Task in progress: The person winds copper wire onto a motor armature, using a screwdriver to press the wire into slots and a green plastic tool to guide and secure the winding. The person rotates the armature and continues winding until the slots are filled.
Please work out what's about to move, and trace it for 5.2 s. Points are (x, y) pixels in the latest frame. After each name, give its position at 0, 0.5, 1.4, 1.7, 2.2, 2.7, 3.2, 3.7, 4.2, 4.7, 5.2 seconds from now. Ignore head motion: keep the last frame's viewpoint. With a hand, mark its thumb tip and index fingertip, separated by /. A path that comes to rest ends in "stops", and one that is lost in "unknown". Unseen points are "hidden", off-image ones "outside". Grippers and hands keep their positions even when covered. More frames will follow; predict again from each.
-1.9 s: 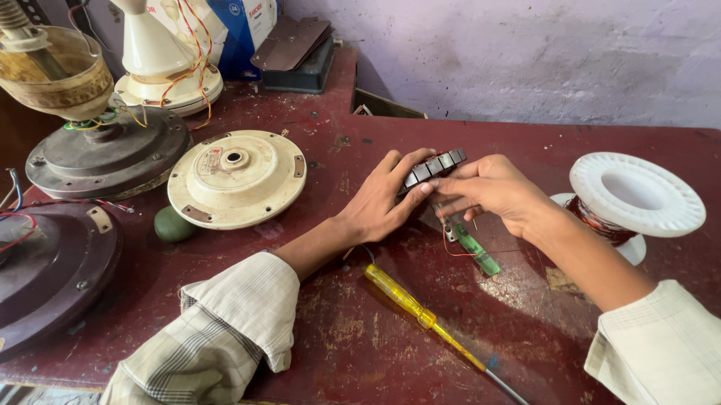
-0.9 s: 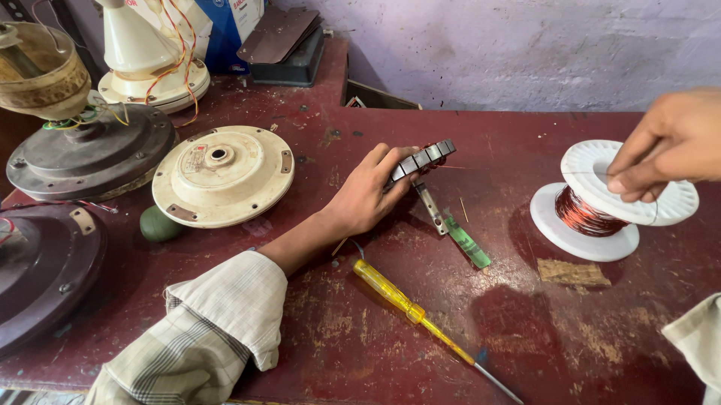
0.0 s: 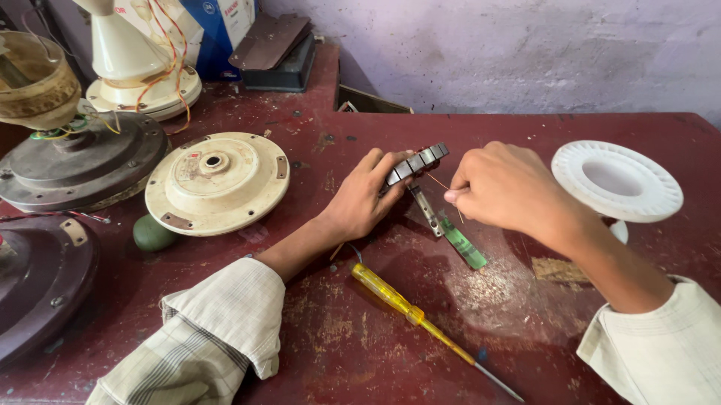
thin copper wire strand: (442, 185) (528, 170) (434, 176) (455, 179) (454, 182) (447, 176) (439, 169) (431, 162) (428, 151) (419, 188) (410, 226)
left hand: (406, 184)/(411, 153) (404, 184)/(410, 151) (406, 183)/(409, 153) (405, 184)/(409, 153) (407, 184)/(404, 153) (407, 186)/(406, 152) (407, 185)/(405, 150) (407, 186)/(408, 154) (404, 186)/(402, 156) (395, 190)/(397, 159) (402, 189)/(396, 161)
right hand: (454, 196)/(460, 200) (598, 179)/(602, 180) (435, 182)/(442, 188) (481, 195)/(488, 196) (505, 173)/(502, 116) (435, 178)/(419, 142) (432, 170)/(417, 148) (438, 159)/(438, 155) (435, 146)/(425, 153) (403, 200)/(384, 189) (438, 239)/(413, 238)

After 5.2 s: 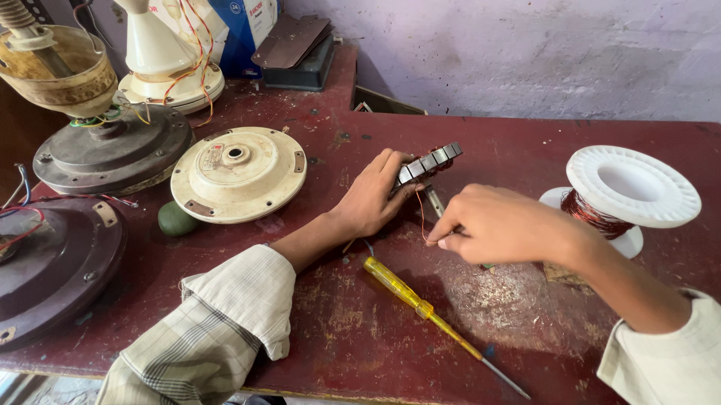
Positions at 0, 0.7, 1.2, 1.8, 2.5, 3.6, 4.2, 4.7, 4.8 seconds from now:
thin copper wire strand: (424, 223) (435, 229) (437, 240) (431, 237) (438, 264) (461, 193) (456, 201) (449, 188) (449, 188)
right hand: (450, 236)/(426, 235) (446, 284)/(467, 278) (425, 201)/(435, 212) (455, 302)/(463, 303) (433, 191)/(437, 200) (610, 254)/(608, 234) (481, 215)/(473, 215) (544, 246)/(543, 242) (486, 219)/(489, 213)

